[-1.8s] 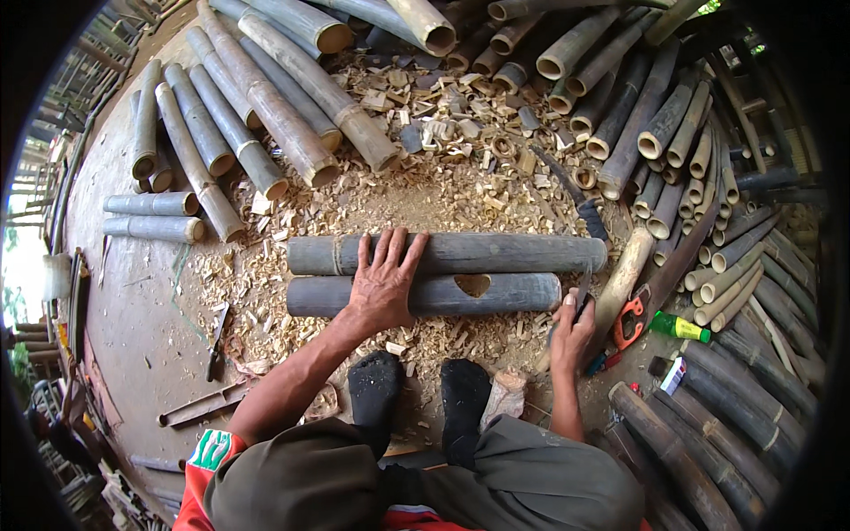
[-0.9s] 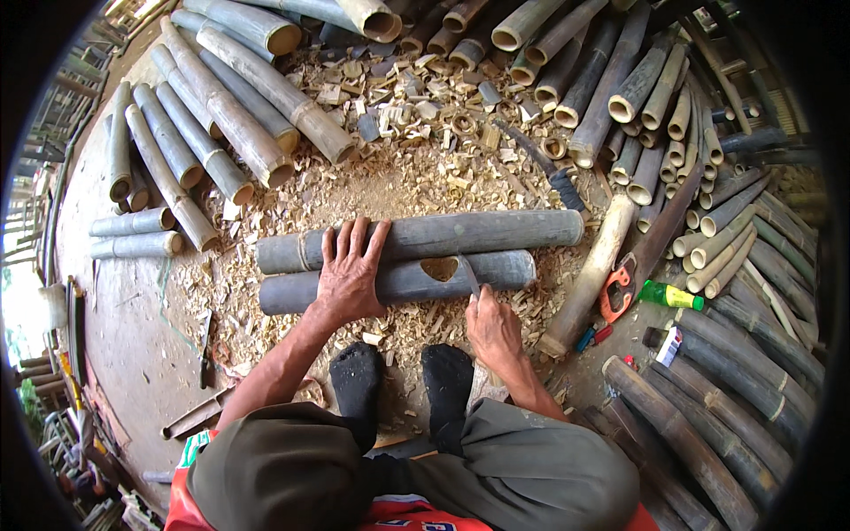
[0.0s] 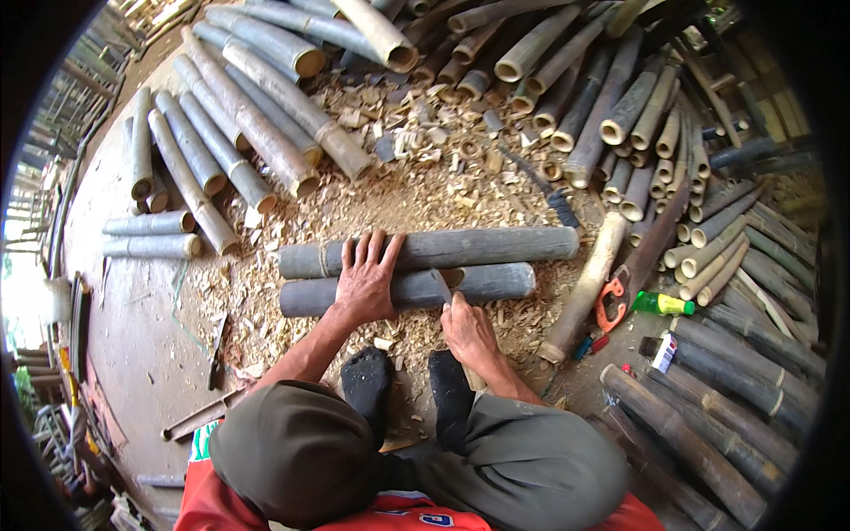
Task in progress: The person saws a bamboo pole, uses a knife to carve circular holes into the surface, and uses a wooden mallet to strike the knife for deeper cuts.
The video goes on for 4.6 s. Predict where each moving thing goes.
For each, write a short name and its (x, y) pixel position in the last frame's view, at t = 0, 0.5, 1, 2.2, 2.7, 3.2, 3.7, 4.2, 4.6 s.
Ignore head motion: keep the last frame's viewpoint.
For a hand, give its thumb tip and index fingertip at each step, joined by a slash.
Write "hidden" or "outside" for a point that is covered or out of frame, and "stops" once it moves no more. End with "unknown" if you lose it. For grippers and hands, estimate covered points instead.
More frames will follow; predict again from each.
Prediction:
short dark bamboo tube with carved hole: (409, 289) (409, 289) (409, 289) (560, 202) (581, 84) stops
small carving knife: (444, 291) (574, 348) hidden hidden hidden hidden hidden hidden hidden
left hand: (393, 310)/(400, 233) (392, 306)/(396, 234) (288, 364)/(253, 320) (377, 348)/(366, 304) (326, 370)/(312, 340) (287, 306)/(275, 280) (276, 373)/(272, 359) (305, 333)/(295, 297) (446, 271)/(446, 221)
right hand: (446, 308)/(455, 308) (561, 365)/(576, 354) (526, 383)/(542, 375) (509, 274)/(520, 259) (600, 164)/(601, 156) (488, 403)/(502, 392) (481, 403)/(499, 393) (479, 406)/(500, 394) (494, 411)/(517, 395)

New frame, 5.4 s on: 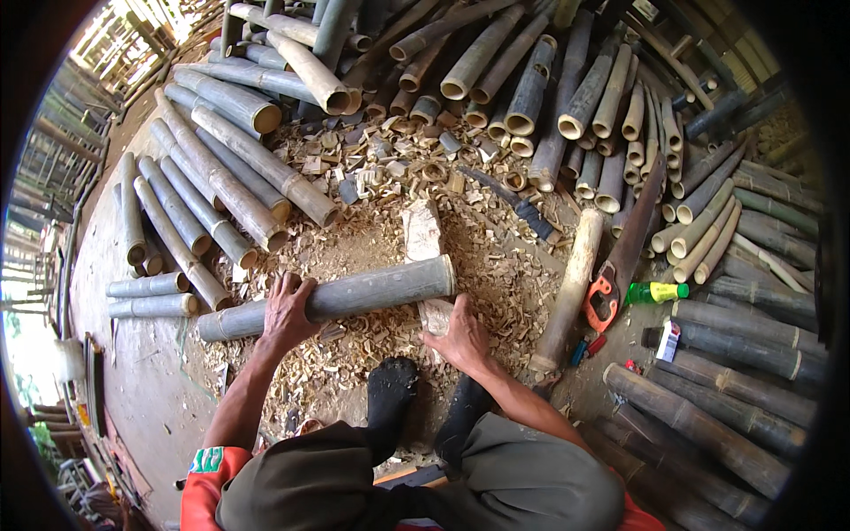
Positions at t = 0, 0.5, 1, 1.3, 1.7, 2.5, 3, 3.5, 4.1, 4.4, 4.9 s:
long grey bamboo pole: (329, 297) (327, 327) (325, 326) (324, 327) (323, 328) (322, 326) (327, 333) stops
machete with black wrapped handle: (509, 196) (509, 196) (510, 207) (504, 271) (453, 304) (436, 299) (445, 300) (433, 299) stops
pale wooden block: (428, 265) (411, 316) stops
left hand: (314, 322)/(314, 282) (337, 348)/(339, 302) (337, 348)/(343, 309) (335, 353)/(345, 316) (335, 353)/(343, 313) (339, 347)/(341, 318) (347, 352)/(351, 322) (344, 351)/(347, 320) (348, 347)/(349, 319) (345, 350)/(345, 322) (359, 346)/(347, 315)
right hand: (424, 335)/(456, 306) (538, 237)/(553, 216) (544, 237)/(541, 238) (515, 317)/(508, 305) (474, 348)/(483, 323) (455, 338)/(466, 314) (474, 345)/(484, 329) (465, 346)/(474, 328) (468, 345)/(478, 330) (459, 345)/(472, 323) (466, 343)/(475, 318)

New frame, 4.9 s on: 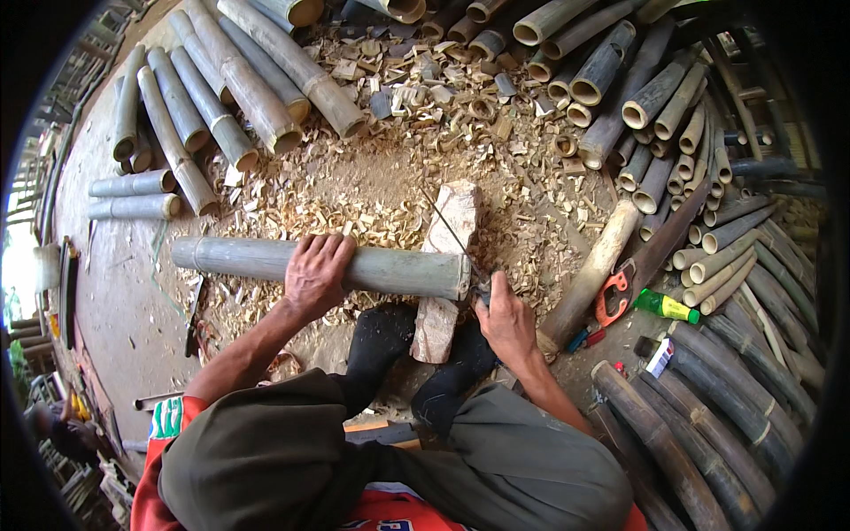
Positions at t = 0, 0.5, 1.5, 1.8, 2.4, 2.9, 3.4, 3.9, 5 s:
machete with black wrapped handle: (462, 247) (471, 253) (472, 263) (469, 251) (463, 248) (467, 248) (480, 242) (484, 264) (493, 271)
left hand: (353, 282)/(348, 245) (346, 276)/(344, 245) (326, 284)/(335, 250) (327, 283)/(332, 253) (330, 280)/(337, 249) (331, 284)/(334, 253) (335, 280)/(336, 245) (332, 273)/(334, 240) (319, 279)/(329, 243)
right hand: (475, 304)/(492, 280) (485, 304)/(500, 291) (479, 311)/(495, 300) (472, 314)/(494, 295) (476, 304)/(495, 291) (481, 309)/(501, 296) (479, 305)/(502, 287) (482, 310)/(502, 297) (483, 316)/(504, 296)

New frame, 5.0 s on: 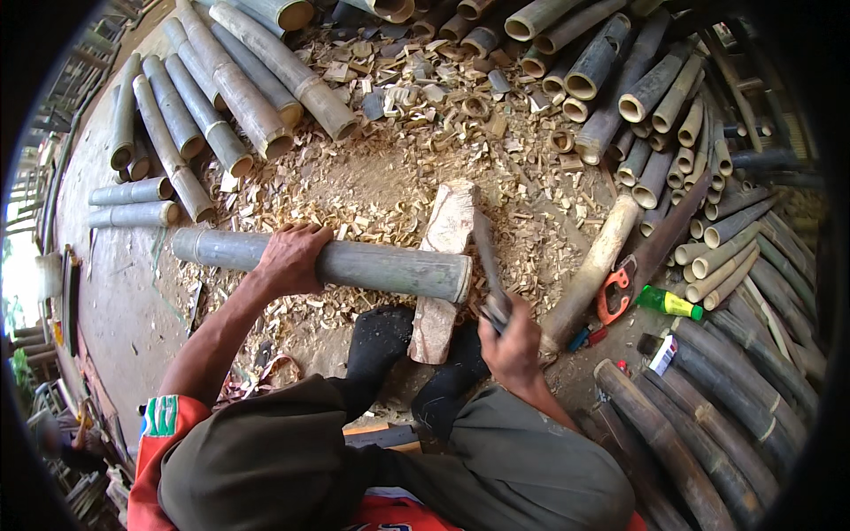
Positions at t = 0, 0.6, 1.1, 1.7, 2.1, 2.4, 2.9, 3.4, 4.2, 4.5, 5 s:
machete with black wrapped handle: (490, 269) (471, 250) (467, 242) (469, 249) (468, 248) (492, 255) (481, 253) (470, 249) stops

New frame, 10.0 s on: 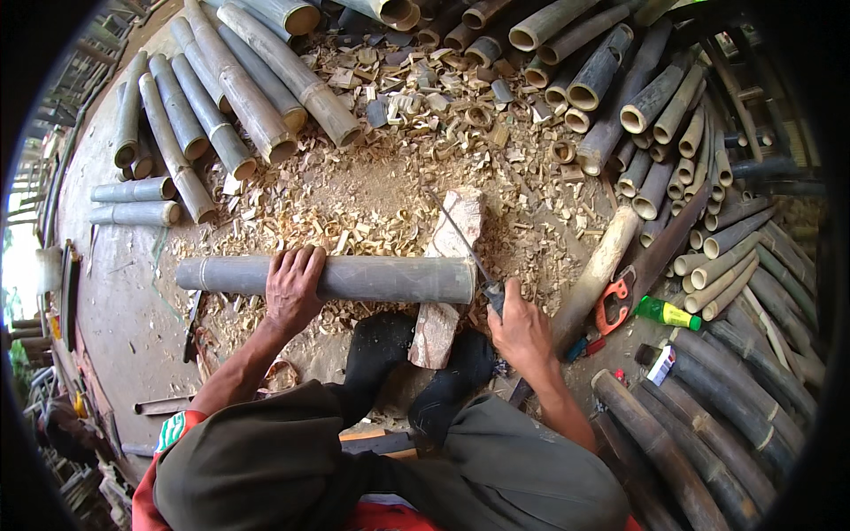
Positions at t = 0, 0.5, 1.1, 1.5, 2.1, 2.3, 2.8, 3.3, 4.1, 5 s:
long grey bamboo pole: (327, 277) (325, 278) (323, 280) (323, 279) (325, 272) (318, 276) (369, 296) (370, 293) (367, 295) (376, 296)
machete with black wrapped handle: (473, 255) (475, 249) (478, 244) (485, 256) (473, 280) (476, 267) (516, 263) (472, 273) (515, 234) (569, 232)
left hand: (319, 282)/(320, 249) (324, 303)/(323, 251) (327, 294)/(320, 256) (300, 300)/(305, 242) (282, 301)/(301, 262) (280, 308)/(291, 266) (358, 321)/(342, 288) (361, 319)/(348, 291) (362, 313)/(348, 289) (366, 321)/(355, 292)
right hand: (492, 306)/(508, 295) (491, 309)/(510, 297) (486, 315)/(509, 297) (486, 317)/(503, 303) (476, 327)/(495, 308) (477, 322)/(495, 313) (509, 314)/(525, 313) (480, 309)/(504, 304) (514, 279)/(531, 286) (556, 267)/(568, 275)

